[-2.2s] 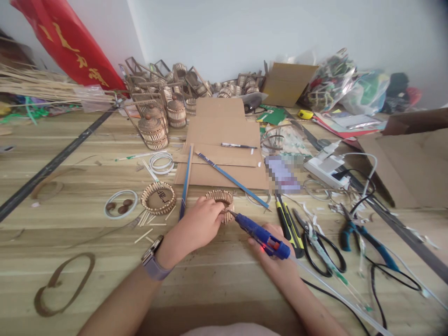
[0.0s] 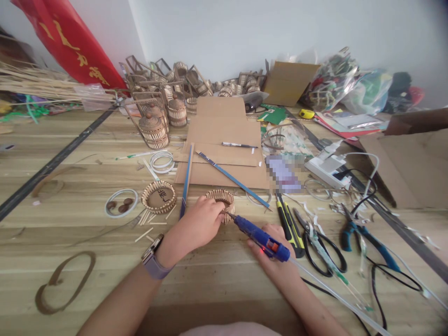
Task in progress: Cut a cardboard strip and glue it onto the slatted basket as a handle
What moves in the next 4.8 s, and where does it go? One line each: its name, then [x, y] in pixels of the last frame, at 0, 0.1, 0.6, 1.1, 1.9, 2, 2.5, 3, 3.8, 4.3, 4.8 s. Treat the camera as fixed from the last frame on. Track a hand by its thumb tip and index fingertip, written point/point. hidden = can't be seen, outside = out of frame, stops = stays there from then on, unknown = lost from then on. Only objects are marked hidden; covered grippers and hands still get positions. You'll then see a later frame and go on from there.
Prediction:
blue hot glue gun: [260, 236] [260, 236] [261, 236] [273, 214] [261, 206] [262, 207] [266, 207] stops
slatted basket with plain base: [220, 205] [220, 205] [220, 205] [213, 199] stops
long cardboard strip with blue back: [188, 181] [188, 181] [188, 181] [188, 181] [185, 187] [181, 183] [332, 144] [250, 144] [248, 140] [241, 142] [237, 142]
left hand: [222, 214]/[221, 220] [221, 213]/[221, 220] [221, 214]/[222, 220] [214, 211]/[215, 217] [172, 225]/[174, 234] [172, 227]/[176, 236] [211, 239]/[215, 229] [209, 214]/[215, 214] [220, 217]/[215, 217] stops
right hand: [249, 237]/[259, 249] [249, 237]/[259, 249] [250, 236]/[260, 248] [260, 220]/[263, 223] [264, 219]/[264, 216] [268, 217]/[268, 214] [242, 221]/[241, 224] [225, 209]/[223, 212] [224, 207]/[220, 210] [223, 207]/[220, 209] [263, 215]/[264, 217]

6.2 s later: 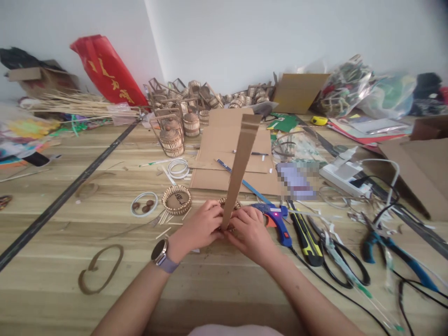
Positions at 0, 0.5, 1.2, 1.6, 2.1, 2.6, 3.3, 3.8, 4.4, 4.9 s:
slatted basket with plain base: [228, 212] [225, 215] [232, 223] [239, 224] [240, 223] [224, 226] [218, 231] [222, 232] [223, 232] [227, 234]
slatted basket with printed base: [176, 200] [179, 200] [235, 203] [238, 204] [239, 204] [226, 205] [219, 214] [222, 215] [224, 213] [223, 206]
long cardboard strip with blue back: [239, 171] [237, 168] [221, 161] [199, 158] [210, 154] [239, 169] [249, 170] [249, 174] [244, 175] [243, 178]
left hand: [224, 233]/[226, 229] [182, 206]/[185, 208] [214, 213]/[226, 210] [222, 220]/[224, 220] [222, 220]/[221, 216] [212, 223]/[209, 202] unknown
right hand: [226, 230]/[228, 230] [225, 229]/[227, 226] [251, 214]/[251, 216] [251, 213]/[250, 217] [244, 217]/[241, 203] [239, 215]/[232, 214] [240, 222]/[233, 222] [241, 224]/[233, 219] [240, 234]/[239, 207] [282, 243]/[284, 237]

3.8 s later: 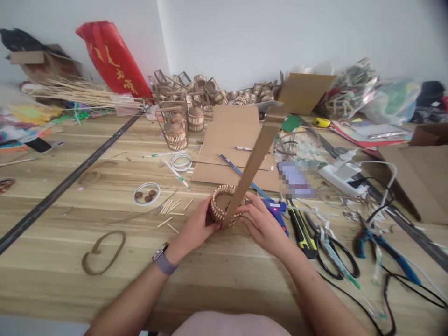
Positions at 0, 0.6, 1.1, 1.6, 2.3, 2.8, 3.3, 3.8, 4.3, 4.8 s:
long cardboard strip with blue back: [252, 168] [246, 170] [245, 172] [247, 171] [248, 176] [254, 173] [245, 172] [244, 173] [243, 170] [241, 170]
left hand: [218, 225]/[217, 194] [219, 229]/[208, 194] [219, 226]/[208, 193] [233, 212]/[239, 191] [238, 219]/[255, 213] [239, 218]/[247, 220] [239, 205]/[247, 204] [236, 204]/[244, 202] [233, 202]/[240, 200] [234, 202]/[240, 201]
right hand: [242, 216]/[234, 211] [240, 226]/[240, 200] [280, 236]/[282, 231] [279, 235]/[280, 231] [263, 211]/[251, 204] [238, 209]/[226, 206] [233, 208]/[225, 202] [235, 209]/[228, 204] [231, 199]/[231, 209] [234, 195]/[238, 211]

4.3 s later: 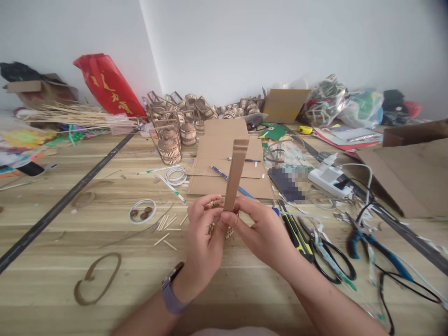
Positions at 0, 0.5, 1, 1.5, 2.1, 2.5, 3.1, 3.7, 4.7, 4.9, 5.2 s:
slatted basket with printed base: [221, 216] [221, 216] [221, 216] [221, 216] [219, 222] [218, 236] [223, 239] stops
long cardboard strip with blue back: [234, 181] [233, 181] [226, 186] [223, 187] [221, 184] [227, 198] [230, 205] stops
blue printed cardboard strip: [243, 191] [243, 191] [243, 191] [243, 191] [243, 191] [243, 191] [243, 191] [243, 191] [242, 191] [241, 190] [245, 172]
left hand: [225, 214]/[233, 211] [226, 214]/[232, 212] [226, 214]/[230, 207] [225, 207]/[228, 213] [208, 202]/[208, 220] [206, 205]/[201, 224] [208, 210]/[200, 225] [211, 206]/[199, 226] [211, 206]/[196, 222] stops
right hand: [223, 211]/[224, 220] [225, 207]/[231, 222] [221, 204]/[230, 213] [226, 197]/[226, 211] [220, 235]/[223, 238] [211, 248]/[212, 244] [262, 191]/[255, 208] [260, 193]/[258, 209] [249, 195]/[247, 196] [248, 194]/[246, 196] [247, 177]/[245, 176]

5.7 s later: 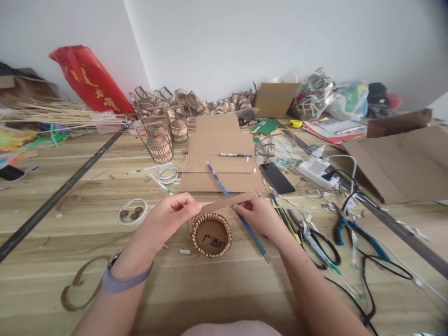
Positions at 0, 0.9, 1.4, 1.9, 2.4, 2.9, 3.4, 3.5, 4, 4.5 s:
long cardboard strip with blue back: [219, 203] [210, 209] [205, 213] [205, 213] [207, 214] [207, 213] [210, 210] [210, 210] [230, 204] [228, 207]
blue printed cardboard strip: [236, 210] [238, 222] stops
left hand: [201, 204]/[186, 218] [230, 197]/[220, 207] [235, 207]/[229, 214] [235, 205]/[230, 213] [237, 208]/[227, 216] [244, 210]/[228, 211] [244, 205]/[228, 209] [243, 201]/[227, 208] [235, 208]/[233, 206] [232, 209]/[232, 212]
right hand: [238, 202]/[242, 208] [235, 198]/[243, 209] [231, 201]/[240, 209] [230, 202]/[241, 208] [233, 200]/[243, 212] [235, 201]/[235, 209] [232, 210]/[228, 213] [232, 211]/[227, 208] [234, 211]/[229, 207] [244, 228]/[243, 230]

